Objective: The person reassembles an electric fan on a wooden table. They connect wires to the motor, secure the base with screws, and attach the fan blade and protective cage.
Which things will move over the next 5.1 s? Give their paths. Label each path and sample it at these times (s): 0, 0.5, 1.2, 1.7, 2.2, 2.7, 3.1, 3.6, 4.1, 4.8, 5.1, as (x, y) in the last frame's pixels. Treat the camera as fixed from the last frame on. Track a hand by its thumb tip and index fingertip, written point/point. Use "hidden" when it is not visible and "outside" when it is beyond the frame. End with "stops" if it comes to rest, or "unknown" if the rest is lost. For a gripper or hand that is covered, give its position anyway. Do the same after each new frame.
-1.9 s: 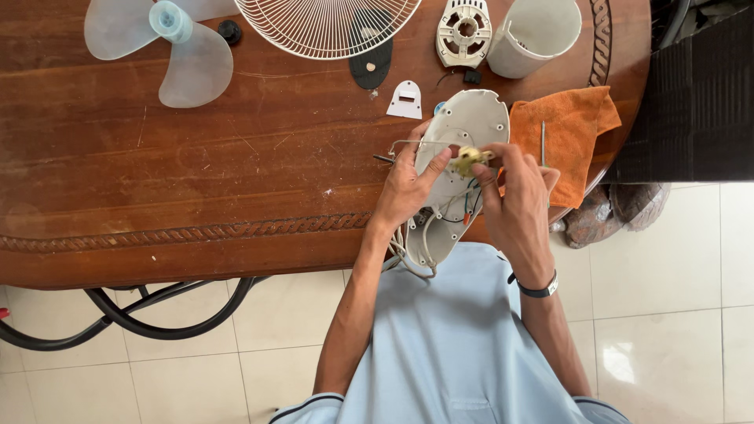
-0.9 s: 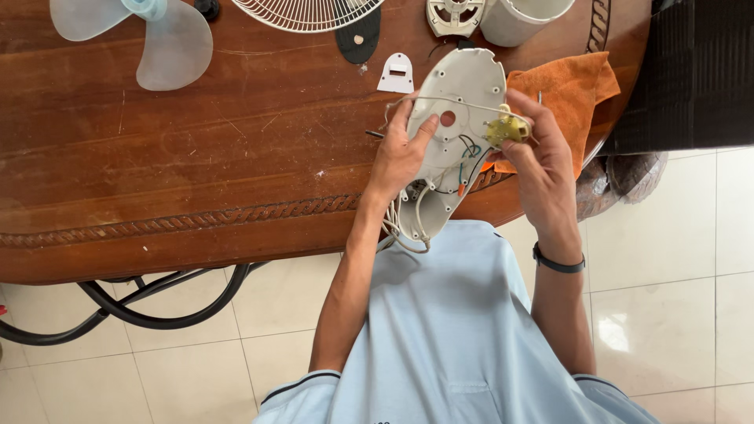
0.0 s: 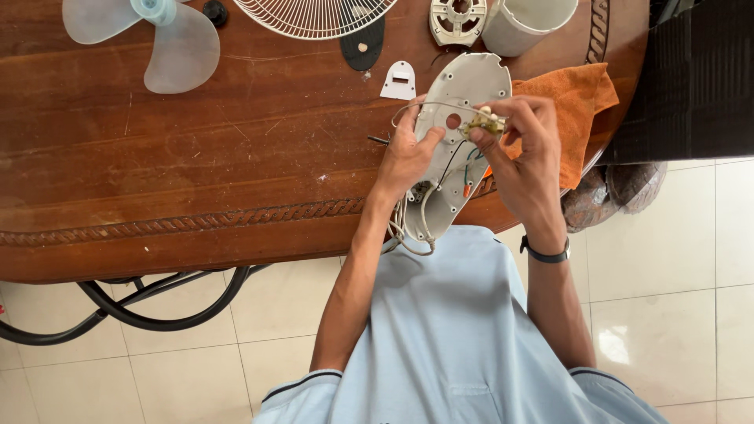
white oval fan base housing: (457, 143) (457, 145) (455, 151) (456, 151) (454, 152) (455, 152) (449, 156) (446, 147) (435, 146) (432, 149) (433, 153)
yellow rotary switch with wire: (484, 124) (456, 122) (470, 121) (470, 123) (461, 124) (457, 122) (451, 128) (450, 125) (436, 125) (431, 130) (433, 131)
left hand: (443, 124)/(440, 96) (421, 111)/(434, 93) (445, 127)/(443, 103) (450, 127)/(446, 102) (452, 132)/(442, 102) (460, 138)/(445, 103) (456, 144)/(435, 114) (456, 136)/(434, 98) (445, 135)/(418, 99) (440, 141)/(416, 113) (439, 145)/(420, 97)
right hand: (469, 131)/(482, 112) (440, 135)/(455, 107) (465, 118)/(492, 94) (481, 112)/(490, 98) (467, 117)/(479, 106) (464, 119)/(476, 107) (463, 127)/(479, 113) (525, 111)/(527, 110) (488, 165)/(488, 156) (479, 157)/(481, 150) (483, 156)/(488, 156)

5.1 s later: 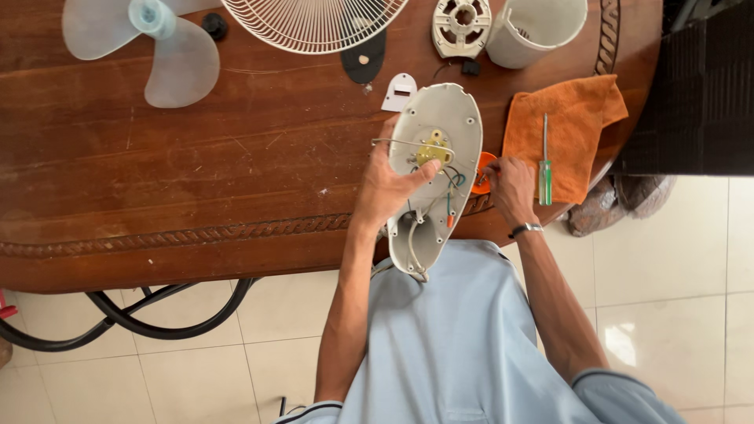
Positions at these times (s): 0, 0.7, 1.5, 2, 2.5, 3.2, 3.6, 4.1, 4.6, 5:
small metal screw: hidden hidden hidden hidden hidden hidden hidden (492, 181) (435, 184) (434, 178)
right hand: (486, 168)/(491, 168) (446, 147)/(455, 136) (440, 143)/(455, 130) (468, 133)/(473, 124) (505, 170)/(509, 166) (481, 182)/(486, 172) (482, 182)/(484, 177) (505, 186)/(513, 180) (439, 194)/(444, 185) (434, 186)/(445, 175)

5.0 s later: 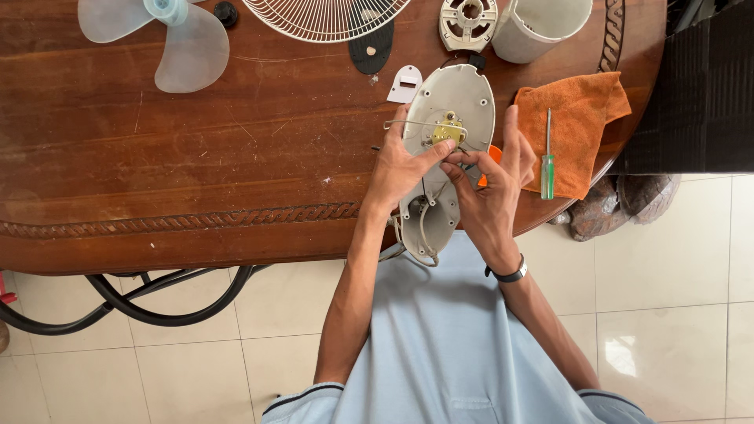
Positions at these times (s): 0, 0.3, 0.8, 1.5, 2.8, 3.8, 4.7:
white oval fan base housing: (447, 158) (447, 158) (448, 159) (438, 152) (437, 164) (426, 162) (432, 161)
yellow rotary switch with wire: (448, 133) (448, 133) (450, 131) (441, 123) (441, 136) (429, 135) (435, 131)
green-handled screwdriver: (548, 154) (548, 154) (548, 154) (548, 154) (541, 177) (477, 143) (456, 117)
small metal screw: (450, 117) (450, 116) (451, 115) (442, 106) (443, 118) (432, 118) (424, 128)
small metal screw: (443, 161) (445, 155) (456, 151) hidden hidden hidden hidden
left hand: (451, 143)/(432, 105) (450, 143)/(431, 103) (452, 141)/(433, 106) (449, 135)/(429, 96) (448, 148)/(413, 90) (437, 152)/(431, 113) (442, 147)/(435, 110)
right hand: (442, 170)/(454, 159) (441, 165)/(452, 160) (443, 160)/(467, 158) (533, 149)/(549, 149) (572, 186)/(601, 171) (487, 142)/(530, 133) (452, 117)/(478, 86)

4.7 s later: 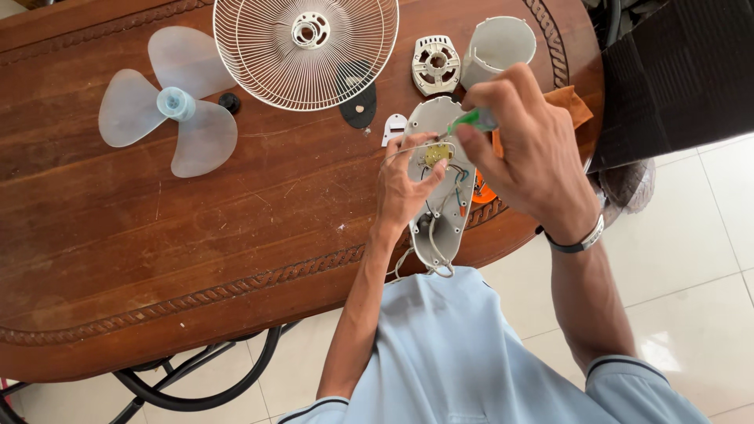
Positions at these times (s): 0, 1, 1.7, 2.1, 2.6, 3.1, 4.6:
white oval fan base housing: (439, 180) (438, 182) (444, 184) (446, 185) (443, 181) (447, 181) (428, 152)
yellow rotary switch with wire: (437, 154) (432, 154) (440, 157) (442, 158) (440, 155) (445, 153) (420, 131)
green-handled screwdriver: (464, 121) (467, 123) (472, 124) (479, 117) (490, 136) (507, 144) (575, 134)
small metal screw: (438, 139) (434, 142) (443, 147) (448, 150) (453, 157) (463, 162) hidden
left hand: (446, 166)/(433, 137) (444, 163)/(424, 136) (451, 166)/(439, 135) (453, 168)/(441, 136) (454, 165)/(439, 135) (458, 166)/(439, 136) (419, 138)/(414, 113)
right hand: (459, 125)/(475, 97) (453, 116)/(481, 93) (472, 116)/(479, 84) (472, 111)/(479, 84) (480, 130)/(488, 93) (494, 134)/(507, 100) (613, 129)/(649, 111)

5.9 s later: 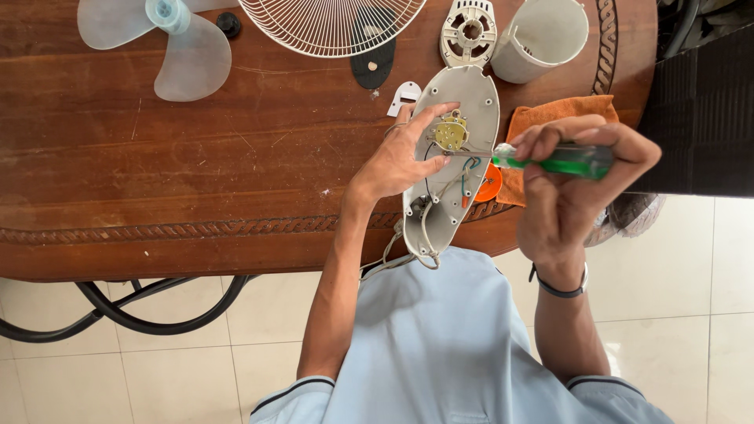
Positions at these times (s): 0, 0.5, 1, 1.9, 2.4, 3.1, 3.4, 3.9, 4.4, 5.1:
green-handled screwdriver: (518, 158) (491, 145) (489, 145) (485, 131) (493, 150) (494, 173) (492, 175) (512, 182) (510, 182) (485, 196)
small metal screw: (448, 153) (449, 162) (449, 169) (445, 176) (442, 185) (441, 183) (452, 210) (455, 208) (454, 200) (443, 205)
right hand: (544, 167)/(582, 149) (480, 146)/(496, 106) (486, 148)/(510, 101) (491, 115)/(509, 82) (505, 146)/(519, 105) (489, 174)/(522, 141) (474, 182)/(497, 131) (515, 180)/(546, 146) (512, 176)/(556, 146) (475, 201)/(500, 169)

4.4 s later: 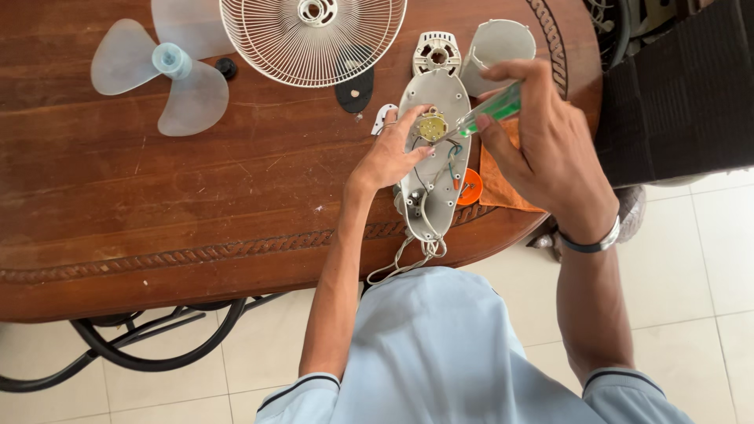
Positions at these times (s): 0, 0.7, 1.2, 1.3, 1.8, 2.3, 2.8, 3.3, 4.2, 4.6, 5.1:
green-handled screwdriver: (474, 122) (454, 132) (448, 134) (454, 127) (452, 129) (447, 122) (463, 125) (449, 130) (457, 131) (475, 134) (476, 140)
small metal screw: (431, 145) (422, 146) (415, 147) (416, 145) (416, 142) (411, 137) (417, 139) (413, 141) (422, 151) (431, 158) (434, 163)
right hand: (475, 116)/(504, 87) (447, 139)/(463, 106) (446, 142)/(453, 96) (447, 130)/(465, 93) (449, 135)/(460, 92) (456, 133)/(461, 93) (452, 127)/(495, 97) (429, 136)/(463, 104) (455, 146)/(469, 106) (455, 134)/(506, 108) (463, 135)/(493, 105)

